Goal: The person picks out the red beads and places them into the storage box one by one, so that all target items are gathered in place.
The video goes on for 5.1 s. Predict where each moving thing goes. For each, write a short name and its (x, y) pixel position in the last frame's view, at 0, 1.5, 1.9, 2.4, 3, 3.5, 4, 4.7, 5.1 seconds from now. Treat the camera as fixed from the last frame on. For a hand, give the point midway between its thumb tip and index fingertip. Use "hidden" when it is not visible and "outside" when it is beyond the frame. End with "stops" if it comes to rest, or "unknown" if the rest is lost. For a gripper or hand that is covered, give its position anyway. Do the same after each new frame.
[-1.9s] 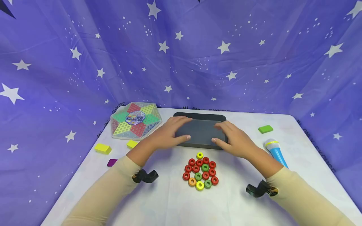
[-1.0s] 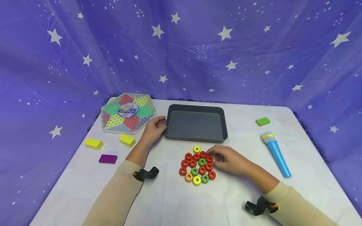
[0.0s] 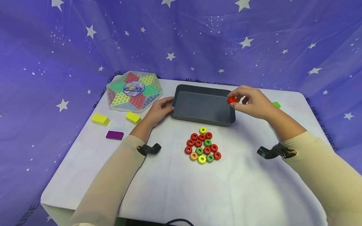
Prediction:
red ring bead: (217, 156) (217, 156) (218, 157) (227, 134) (211, 96) (211, 100) stops
red ring bead: (214, 148) (214, 148) (214, 148) (214, 148) (214, 148) (214, 148) (214, 148) (215, 148) (220, 119)
right hand: (233, 101) (220, 147) (217, 161) (228, 136) (212, 98) (213, 100) (229, 123) (213, 151) (220, 120)

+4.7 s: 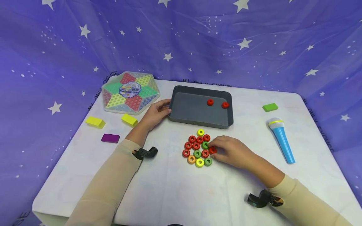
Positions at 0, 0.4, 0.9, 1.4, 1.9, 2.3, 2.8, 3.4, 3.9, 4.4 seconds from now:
red ring bead: (213, 150) (218, 121) (200, 96) (200, 100) stops
red ring bead: (206, 137) (206, 137) (206, 137) (206, 137) (206, 137) (207, 138) (208, 131) (194, 96) (191, 100) (192, 101)
right hand: (212, 154) (218, 123) (200, 98) (199, 99) (209, 132) (210, 142) (210, 135) (195, 99) (193, 102) (199, 123)

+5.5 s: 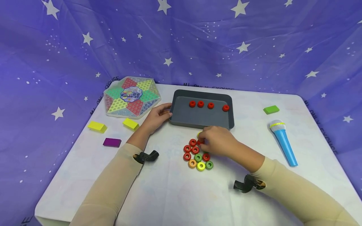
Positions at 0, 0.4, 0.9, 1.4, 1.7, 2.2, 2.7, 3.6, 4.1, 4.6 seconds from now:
red ring bead: (200, 143) (193, 111) (183, 102) (184, 105) stops
red ring bead: (206, 157) (206, 157) (206, 157) (206, 157) (206, 157) (207, 158) (206, 158) (199, 119) (182, 100) (180, 101)
right hand: (202, 147) (196, 115) (185, 104) (187, 105) (199, 117) (208, 161) (207, 164) (202, 123) (184, 101) (180, 97)

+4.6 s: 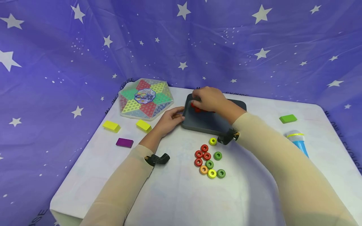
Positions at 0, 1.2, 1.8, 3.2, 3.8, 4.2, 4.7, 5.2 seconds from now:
red ring bead: (206, 156) (206, 156) (204, 113) (203, 105) stops
red ring bead: (204, 148) (204, 148) (204, 148) (204, 148) (205, 149) (214, 116) (220, 104) (222, 106)
right hand: (194, 101) (210, 163) (206, 118) (207, 138) (206, 153) (216, 121) (222, 106) (221, 107)

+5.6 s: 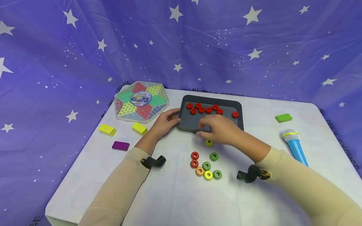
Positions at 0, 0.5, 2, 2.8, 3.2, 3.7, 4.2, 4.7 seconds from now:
red ring bead: (195, 156) (195, 156) (206, 105) stops
red ring bead: (194, 164) (194, 164) (194, 164) (194, 164) (193, 165) (193, 164) (203, 131) (224, 103)
right hand: (200, 134) (198, 158) (208, 106) (196, 132) (195, 169) (196, 170) (205, 134) (224, 108)

